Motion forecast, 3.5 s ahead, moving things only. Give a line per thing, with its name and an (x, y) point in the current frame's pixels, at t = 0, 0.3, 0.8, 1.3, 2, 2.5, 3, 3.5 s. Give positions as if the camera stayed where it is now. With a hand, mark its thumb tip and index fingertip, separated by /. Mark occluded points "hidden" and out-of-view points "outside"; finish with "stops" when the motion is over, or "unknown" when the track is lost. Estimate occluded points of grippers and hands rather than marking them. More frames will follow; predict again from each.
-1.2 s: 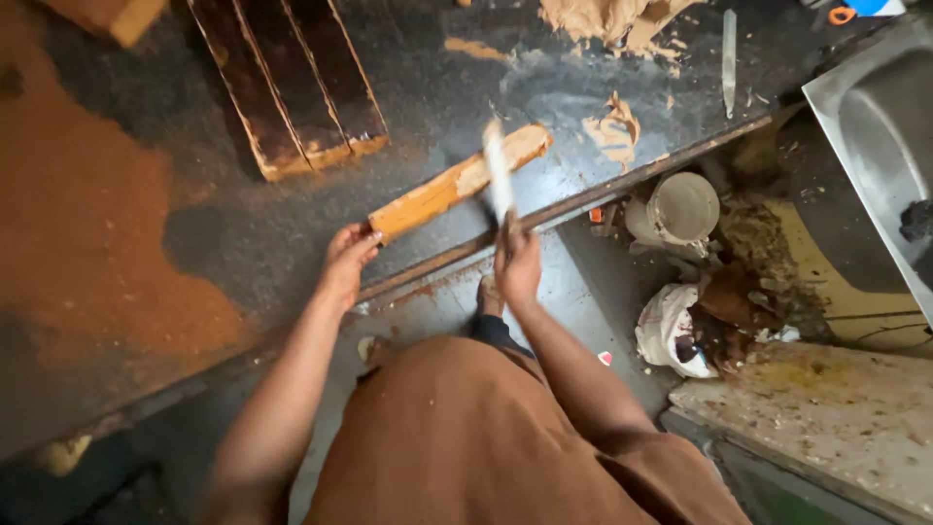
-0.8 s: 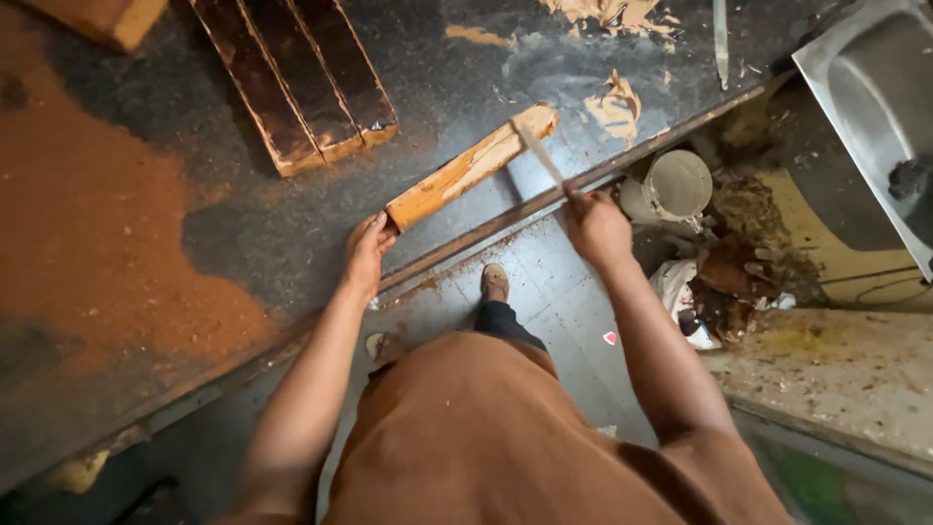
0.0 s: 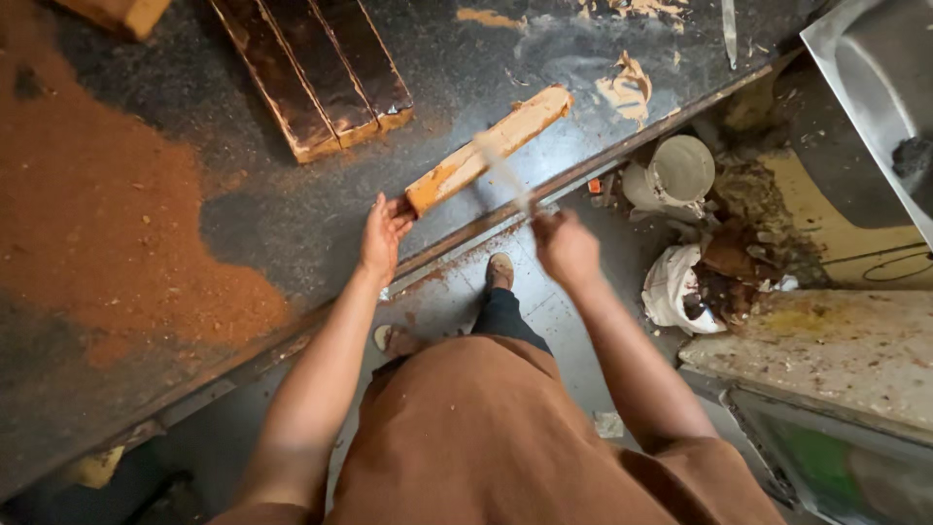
palette knife with a dark handle: (510, 178) (468, 209) (464, 225) (582, 138) (642, 120) (578, 142) (586, 136) (603, 119)
left hand: (378, 199)/(407, 199) (371, 204)/(406, 202) (367, 200)/(409, 199) (358, 204)/(400, 206) (349, 208)/(383, 215) (358, 197)/(392, 206) (388, 202)/(383, 200) (363, 253)/(337, 213)
right hand: (529, 229)/(529, 216) (483, 257)/(486, 235) (498, 260)/(489, 237) (597, 183)/(598, 157) (664, 150)/(662, 139) (605, 187)/(602, 165) (598, 184)/(597, 161) (616, 163)/(619, 146)

